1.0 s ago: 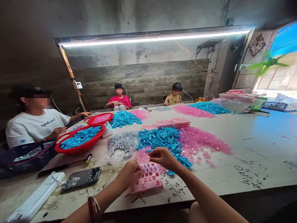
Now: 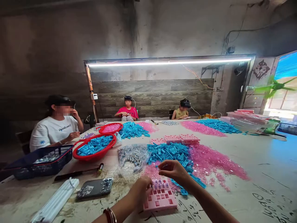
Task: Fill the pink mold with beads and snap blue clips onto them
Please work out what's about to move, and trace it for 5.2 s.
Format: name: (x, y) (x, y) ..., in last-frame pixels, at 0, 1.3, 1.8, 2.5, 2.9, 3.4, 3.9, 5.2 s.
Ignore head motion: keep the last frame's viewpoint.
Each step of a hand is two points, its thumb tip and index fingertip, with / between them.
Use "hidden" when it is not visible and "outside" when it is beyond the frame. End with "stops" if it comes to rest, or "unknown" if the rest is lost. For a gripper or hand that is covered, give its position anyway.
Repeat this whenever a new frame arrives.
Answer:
pink plastic mold tray: (159, 196) (157, 188) (159, 193) (157, 198) (157, 198) (157, 199) (158, 200) (158, 197)
left hand: (149, 189)/(152, 189) (155, 190)/(150, 179) (154, 192)/(153, 178) (151, 192)/(151, 183) (151, 191)/(152, 183) (153, 187)/(150, 190) (153, 188)/(150, 194) (150, 183)/(149, 188)

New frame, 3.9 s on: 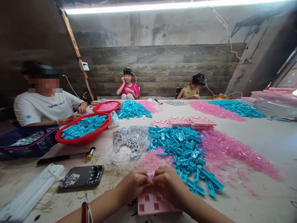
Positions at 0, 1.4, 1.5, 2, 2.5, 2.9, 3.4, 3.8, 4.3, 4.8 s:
left hand: (152, 184)/(148, 190) (148, 179)/(146, 184) (138, 164)/(137, 170) (132, 153)/(135, 154) (128, 155)/(132, 153) (144, 177)/(148, 177) (143, 182)/(145, 182) (143, 183)/(145, 183) (143, 184)/(144, 182) (146, 184)/(143, 181)
right hand: (153, 183)/(154, 189) (157, 185)/(152, 187) (166, 182)/(158, 178) (179, 164)/(170, 158) (177, 161)/(170, 161) (168, 166)/(163, 165) (163, 172)/(157, 170) (163, 172)/(156, 170) (158, 177)/(150, 174) (147, 186)/(144, 183)

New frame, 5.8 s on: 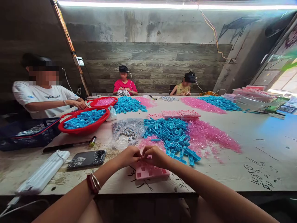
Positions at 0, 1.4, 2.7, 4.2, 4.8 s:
left hand: (142, 159)/(142, 160) (142, 159)/(140, 161) (127, 145)/(130, 146) (136, 162)/(139, 160) (136, 161)/(140, 162)
right hand: (142, 160)/(143, 163) (142, 160)/(145, 163) (164, 151)/(160, 150) (165, 152)/(162, 153) (164, 151)/(162, 152)

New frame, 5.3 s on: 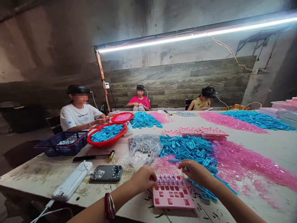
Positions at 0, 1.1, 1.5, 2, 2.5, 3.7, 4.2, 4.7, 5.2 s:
right hand: (185, 170)/(179, 171) (184, 170)/(177, 169) (182, 169)/(176, 167) (183, 169)/(176, 167) (183, 170)/(176, 168) (181, 171)/(177, 167) (181, 171)/(177, 168) (181, 172)/(177, 168) (176, 173)/(172, 171)

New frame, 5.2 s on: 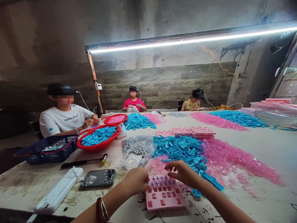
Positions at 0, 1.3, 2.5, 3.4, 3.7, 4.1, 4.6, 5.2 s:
right hand: (169, 173)/(165, 171) (148, 185)/(148, 185) (153, 183)/(148, 178) (148, 186)/(147, 187) stops

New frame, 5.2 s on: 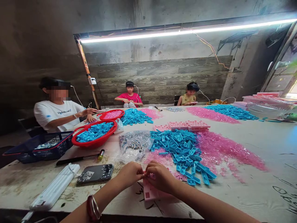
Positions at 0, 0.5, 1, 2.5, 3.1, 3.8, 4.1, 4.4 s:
left hand: (144, 176)/(143, 179) (144, 175)/(143, 178) (144, 176)/(142, 178) (144, 177)/(143, 181) (139, 165)/(143, 163) (135, 152)/(136, 144) (140, 150)/(139, 142) (139, 151)/(139, 143)
right hand: (147, 178)/(146, 179) (147, 178)/(146, 178) (146, 178)/(146, 179) (144, 176)/(144, 178) (157, 172)/(150, 166) (190, 162)/(179, 157) stops

